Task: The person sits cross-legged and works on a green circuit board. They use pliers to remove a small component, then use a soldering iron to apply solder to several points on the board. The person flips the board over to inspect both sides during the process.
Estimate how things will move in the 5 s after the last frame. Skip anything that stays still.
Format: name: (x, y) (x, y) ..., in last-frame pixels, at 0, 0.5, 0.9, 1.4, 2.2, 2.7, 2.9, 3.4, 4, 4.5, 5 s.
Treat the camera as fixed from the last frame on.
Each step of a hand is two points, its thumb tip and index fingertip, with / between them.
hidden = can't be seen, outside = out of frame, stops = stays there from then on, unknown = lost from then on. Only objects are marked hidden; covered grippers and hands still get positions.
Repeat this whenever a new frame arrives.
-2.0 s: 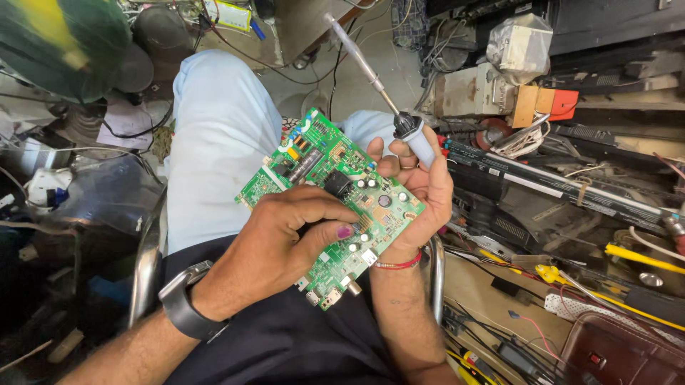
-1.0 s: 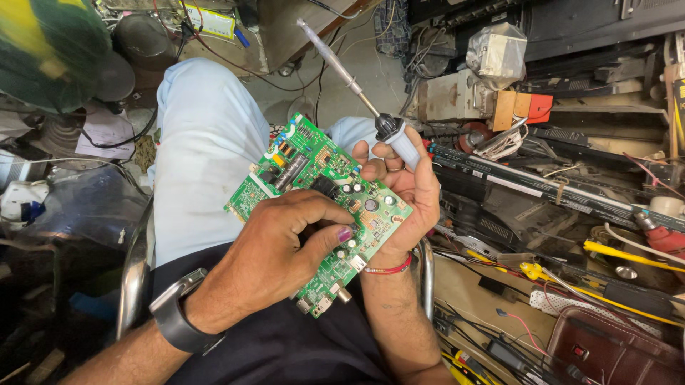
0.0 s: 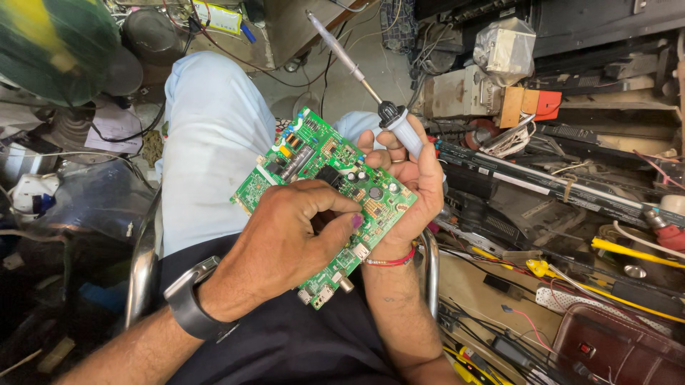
green circuit board: (323, 205) (323, 206) (322, 200) (320, 187) (227, 137) (215, 131) (215, 132) (215, 131) (213, 131) (217, 132) (242, 146)
soldering iron with grey handle: (387, 111) (390, 107) (388, 95) (390, 76) (362, 195) (309, 194) (308, 194) (306, 194) (304, 195) (315, 198) (353, 203)
left hand: (354, 224)/(355, 214) (357, 222)/(364, 206) (368, 250)/(354, 195) (350, 239)/(341, 181) (188, 118)/(212, 93) (167, 116)/(191, 87) (168, 115)/(194, 86) (170, 113)/(196, 84) (168, 112)/(197, 83) (183, 118)/(202, 90) (245, 154)/(244, 108)
right hand: (436, 150)/(407, 118) (437, 146)/(409, 114) (436, 133)/(407, 103) (434, 118)/(413, 88) (387, 228)/(388, 201) (329, 227)/(337, 199) (326, 227)/(336, 199) (320, 229)/(332, 201) (316, 229)/(328, 200) (332, 230)/(341, 202) (378, 234)/(378, 205)

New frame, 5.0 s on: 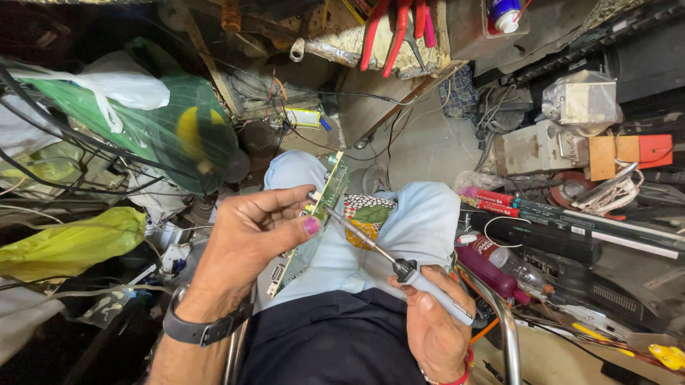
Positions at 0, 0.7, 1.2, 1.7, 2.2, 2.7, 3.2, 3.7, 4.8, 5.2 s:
green circuit board: (310, 222) (339, 236) (335, 237) (338, 240) (341, 245) (338, 245) (340, 245) (329, 240) (336, 238) (349, 250)
soldering iron with grey handle: (404, 268) (451, 286) (458, 284) (466, 284) (466, 285) (467, 284) (465, 283) (463, 280) (490, 268) (480, 176)
left hand: (313, 228)/(313, 193) (381, 267)/(365, 221) (378, 265)/(363, 218) (390, 266)/(370, 215) (364, 236)/(372, 219) (362, 234)/(373, 223) (361, 234)/(370, 222) (370, 257)/(361, 211) (371, 264)/(361, 213) (381, 286)/(373, 231)
right hand: (428, 300)/(427, 271) (471, 302)/(455, 281) (478, 299)/(461, 279) (484, 296)/(467, 283) (483, 297)/(468, 284) (484, 296)/(469, 287) (483, 296)/(465, 286) (484, 292)/(467, 283) (512, 284)/(492, 275) (501, 225)/(503, 188)

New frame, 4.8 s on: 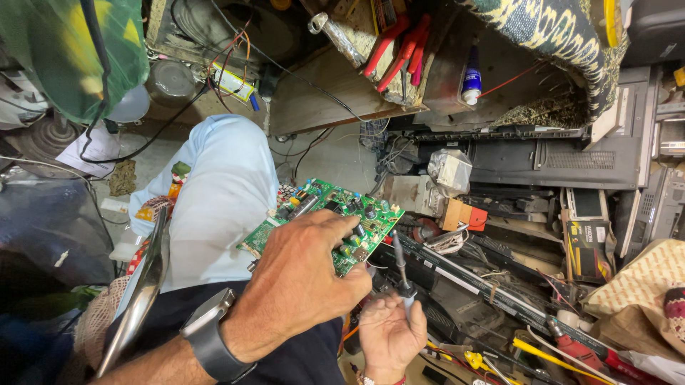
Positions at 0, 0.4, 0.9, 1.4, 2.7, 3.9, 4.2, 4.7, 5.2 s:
green circuit board: (320, 237) (329, 253) (327, 274) (323, 274) (323, 272) (280, 211) (276, 207) stops
soldering iron with grey handle: (407, 289) (434, 212) (406, 201) (406, 204) (407, 200) (389, 291) (331, 278) (325, 275) (325, 276)
left hand: (358, 271)/(350, 219) (356, 294)/(355, 239) (358, 287)/(364, 264) (363, 286)/(363, 280) (362, 295)/(364, 277) (283, 214)/(286, 172) (271, 204)/(281, 172) stops
right hand: (421, 304)/(408, 295) (444, 256)/(445, 226) (414, 235)/(421, 214) (413, 236)/(420, 216) (417, 235)/(423, 213) (414, 320)/(407, 298) (351, 312)/(353, 286) (341, 310)/(348, 284) (341, 308)/(347, 283)

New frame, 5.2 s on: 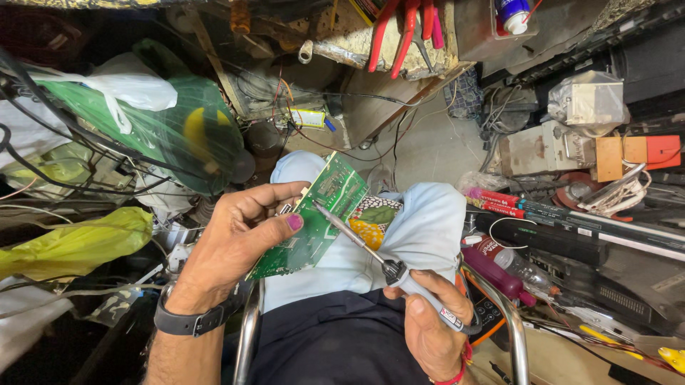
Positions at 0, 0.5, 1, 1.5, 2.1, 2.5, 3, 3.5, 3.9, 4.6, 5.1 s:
green circuit board: (308, 221) (308, 221) (308, 222) (336, 209) (361, 238) (357, 239) (357, 238) (350, 236) (347, 215) (305, 208) (292, 204)
soldering iron with grey handle: (394, 272) (395, 272) (395, 270) (429, 281) (464, 289) (470, 290) (470, 291) (456, 283) (435, 265) (410, 242) (361, 253)
left hand: (300, 223)/(309, 193) (301, 223)/(310, 192) (302, 223)/(311, 193) (337, 237)/(329, 194) (400, 275)/(378, 220) (403, 275)/(382, 221) (404, 274)/(385, 228) (383, 263)/(372, 223) (349, 242)/(342, 198) (280, 216)/(285, 183) (256, 209)/(262, 179)
right hand: (419, 302)/(419, 275) (421, 303)/(421, 275) (421, 302)/(421, 274) (462, 312)/(453, 284) (492, 300)/(469, 281) (495, 299)/(472, 278) (494, 300)/(473, 279) (485, 294)/(464, 280) (468, 280)/(451, 263) (450, 261)/(431, 242) (380, 279)/(382, 254)

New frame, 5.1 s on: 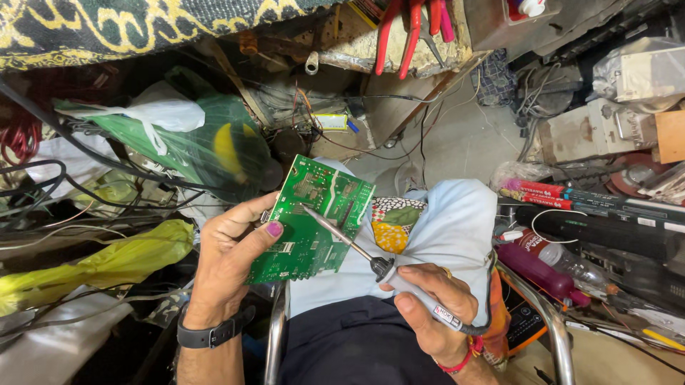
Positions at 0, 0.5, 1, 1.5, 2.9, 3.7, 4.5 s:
green circuit board: (312, 221) (320, 222) (308, 234) (284, 240) (313, 231) stops
soldering iron with grey handle: (382, 267) (386, 267) (339, 230) (379, 257) (380, 281) stops
left hand: (278, 227)/(284, 198) (289, 229)/(296, 199) (296, 225)/(293, 198) (283, 251)/(277, 215) (292, 240)/(290, 214) stops
right hand: (403, 295)/(404, 269) (404, 298)/(406, 270) (325, 262)/(321, 237) (397, 282)/(394, 259) (403, 312)/(405, 281) stops

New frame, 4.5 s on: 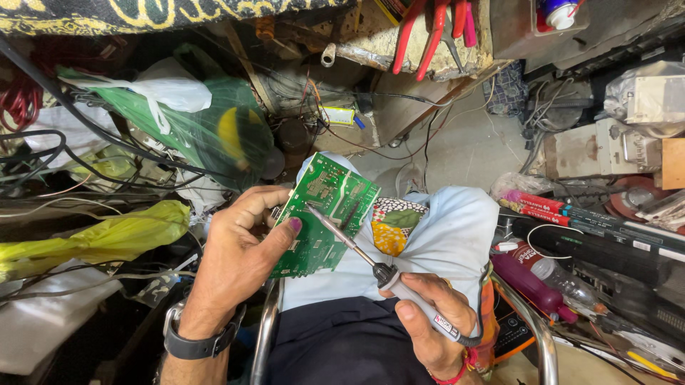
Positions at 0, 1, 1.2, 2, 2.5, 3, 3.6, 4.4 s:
right hand: (403, 307)/(408, 275) (403, 304)/(409, 274) (400, 304)/(407, 275) (417, 310)/(420, 278) (406, 310)/(411, 279) (404, 307)/(409, 277) (405, 307)/(411, 277) (393, 308)/(406, 278)

